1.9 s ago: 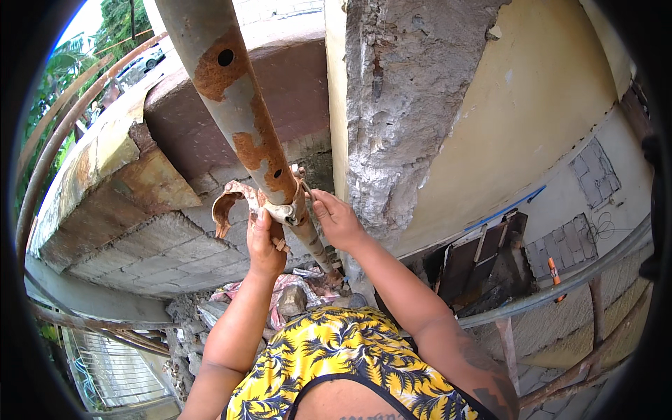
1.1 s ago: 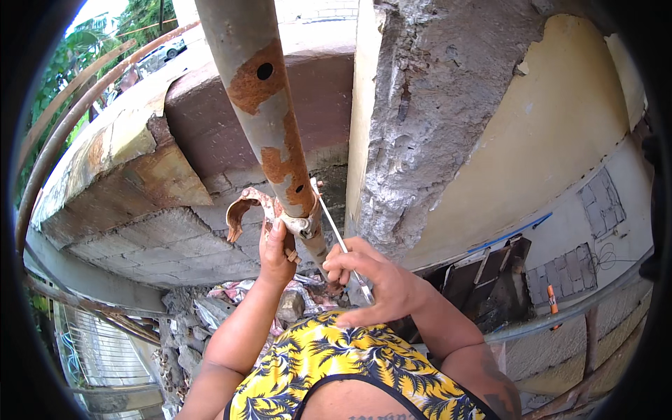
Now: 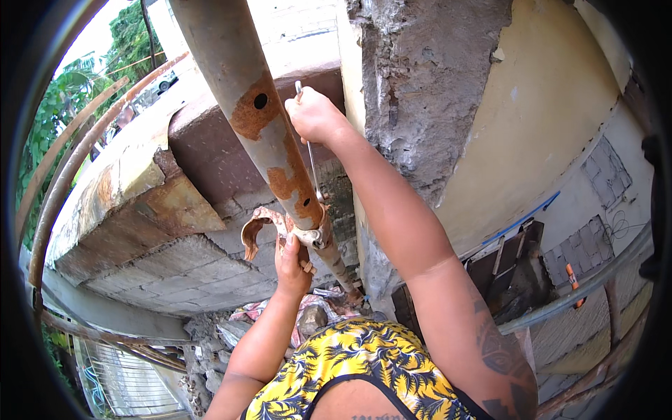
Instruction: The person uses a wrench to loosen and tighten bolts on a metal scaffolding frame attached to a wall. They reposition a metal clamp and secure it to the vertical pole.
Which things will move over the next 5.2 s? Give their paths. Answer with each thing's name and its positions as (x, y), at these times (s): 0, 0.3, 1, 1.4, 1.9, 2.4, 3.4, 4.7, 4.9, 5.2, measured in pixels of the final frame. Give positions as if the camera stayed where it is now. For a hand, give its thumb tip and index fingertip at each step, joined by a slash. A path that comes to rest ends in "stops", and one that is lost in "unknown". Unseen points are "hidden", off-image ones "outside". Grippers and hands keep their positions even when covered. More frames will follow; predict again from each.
silver metal wrench: (311, 157) (338, 151) (365, 255) (344, 227) (333, 214) (337, 213) (352, 233) hidden hidden hidden
rusty scaffolding swivel clamp: (287, 227) (288, 227) (287, 225) (286, 227) (285, 227) (291, 226) (294, 220) stops
left hand: (291, 237)/(296, 209) (289, 239)/(297, 209) (284, 236)/(299, 207) (281, 238)/(292, 207) (283, 239)/(292, 207) (291, 234)/(302, 206) (295, 231)/(308, 206) (299, 232)/(311, 206) (265, 224)/(301, 205) (272, 201)/(310, 194)
right hand: (289, 102)/(298, 110) (314, 138)/(325, 139) (402, 283)/(370, 264) (363, 268)/(363, 227) (349, 239)/(344, 215) (347, 236)/(341, 211) (366, 272)/(363, 235) (317, 69)/(320, 78) (305, 69)/(297, 85) (309, 68)/(302, 77)

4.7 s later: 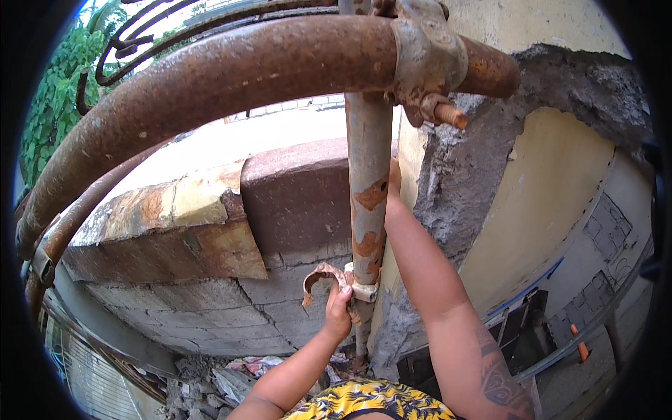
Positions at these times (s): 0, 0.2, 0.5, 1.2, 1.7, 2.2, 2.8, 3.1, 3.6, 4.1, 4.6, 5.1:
silver metal wrench: hidden hidden hidden hidden (352, 226) (408, 249) (405, 267) (414, 268) (408, 270) (399, 289) (393, 301) (414, 263)
rusty scaffolding swivel clamp: (344, 281) (340, 281) (342, 279) (341, 281) (329, 282) stops
left hand: (345, 288)/(353, 268) (316, 277)/(345, 267) (325, 260)/(355, 258) (321, 258)/(359, 256) (310, 261)/(346, 255) (314, 263)/(345, 254) (318, 267)/(361, 256) (322, 264)/(362, 256) (318, 262)/(360, 254) (317, 262)/(358, 253) (317, 260)/(362, 253) (314, 261)/(363, 256)
right hand: (368, 151)/(367, 160) (365, 153)/(355, 164) (371, 153)/(363, 159) (369, 152)/(366, 162) (333, 159)/(330, 166) (444, 203)/(421, 224) (451, 288)/(433, 294) (459, 274)/(443, 283) (457, 275)/(444, 281) (429, 328)/(425, 336) (401, 342)/(389, 314) (400, 306)/(394, 297)

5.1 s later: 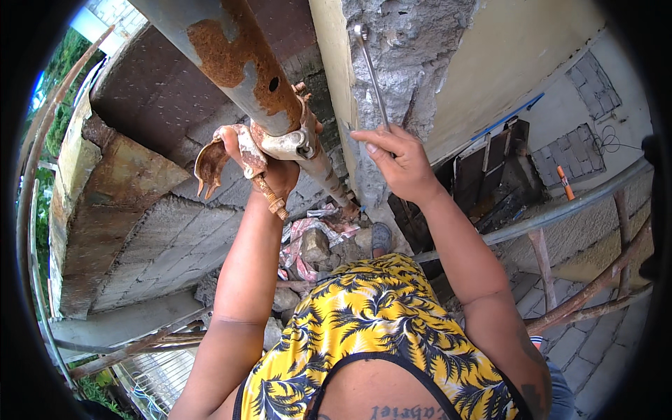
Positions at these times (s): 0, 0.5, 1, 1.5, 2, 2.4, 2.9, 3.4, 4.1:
silver metal wrench: (374, 82) (330, 112) (349, 115) (319, 114) (312, 121) (331, 140) (330, 137) (334, 134) (319, 121)
rusty scaffolding swivel clamp: (251, 145) (253, 148) (263, 146) (254, 152) (250, 154) (254, 151) (251, 154) stops
left hand: (211, 131)/(289, 91) (216, 133)/(286, 98) (225, 131)/(295, 99) (219, 130)/(287, 98) (221, 130)/(273, 89) (224, 131)/(276, 96) (221, 134)/(267, 97) (219, 135)/(266, 100) (223, 131)/(281, 94)
right hand: (368, 150)/(355, 137) (305, 178)/(318, 144) (336, 180)/(340, 141) (336, 140)/(329, 125) (323, 131)/(316, 121) (346, 167)/(345, 166) (353, 163)/(350, 161) (365, 161)/(356, 158) (336, 145)/(327, 131)

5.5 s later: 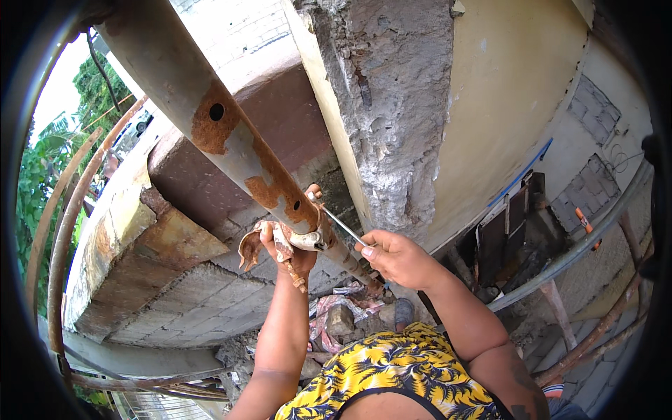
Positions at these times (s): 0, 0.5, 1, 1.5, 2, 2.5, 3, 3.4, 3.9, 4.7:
silver metal wrench: (344, 227) (343, 223) (345, 214) (334, 221) (332, 208) (329, 212) (336, 220) (351, 235) (346, 220) (359, 219)
right hand: (361, 248)/(354, 251) (367, 245)/(363, 248) (367, 238)/(366, 233) (347, 237)/(341, 218) (348, 225)/(339, 205) (343, 227)/(334, 208) (353, 247)/(355, 237) (360, 246)/(349, 252) (366, 242)/(357, 247) (383, 225)/(376, 233)

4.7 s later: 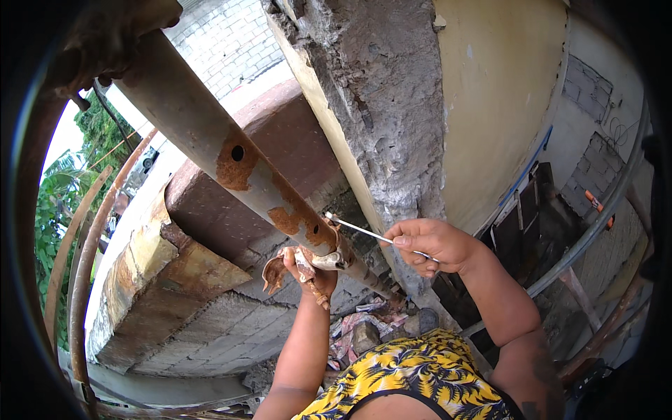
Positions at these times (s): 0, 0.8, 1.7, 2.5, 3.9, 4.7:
silver metal wrench: (373, 234) (346, 233) (344, 236) (355, 242) (314, 199) (312, 189)
right hand: (396, 237)/(391, 245) (364, 245)/(358, 239) (362, 249)/(358, 240) (373, 283)/(381, 261) (256, 93)/(261, 121) (262, 123)/(269, 134)

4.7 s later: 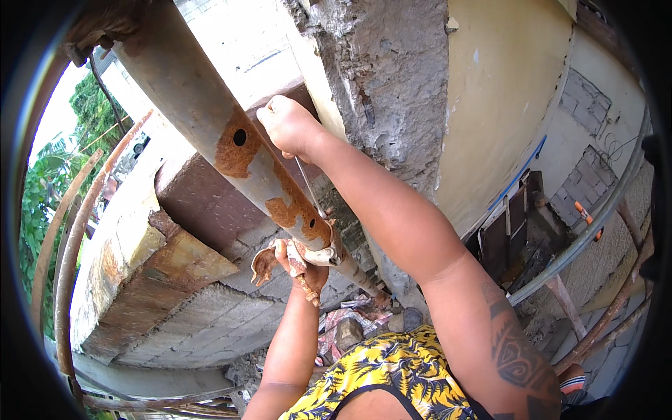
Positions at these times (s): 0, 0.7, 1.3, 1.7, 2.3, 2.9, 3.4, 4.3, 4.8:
silver metal wrench: (307, 184) (317, 183) (367, 231) (360, 265) (338, 229) (333, 229) (338, 230) (364, 254) (348, 247)
left hand: (272, 242)/(305, 215) (269, 241)/(307, 214) (270, 241)/(308, 208) (273, 238)/(309, 208) (269, 240)/(305, 208) (269, 240)/(305, 211) (283, 243)/(310, 217) (359, 260)/(345, 251) (355, 269)/(334, 259)
right hand: (260, 113)/(266, 125) (260, 99)/(262, 125) (411, 263)/(395, 273) (380, 288)/(372, 266) (352, 245)/(344, 231) (348, 238)/(337, 223) (350, 249)/(348, 234) (381, 298)/(377, 258) (430, 317)/(395, 310)

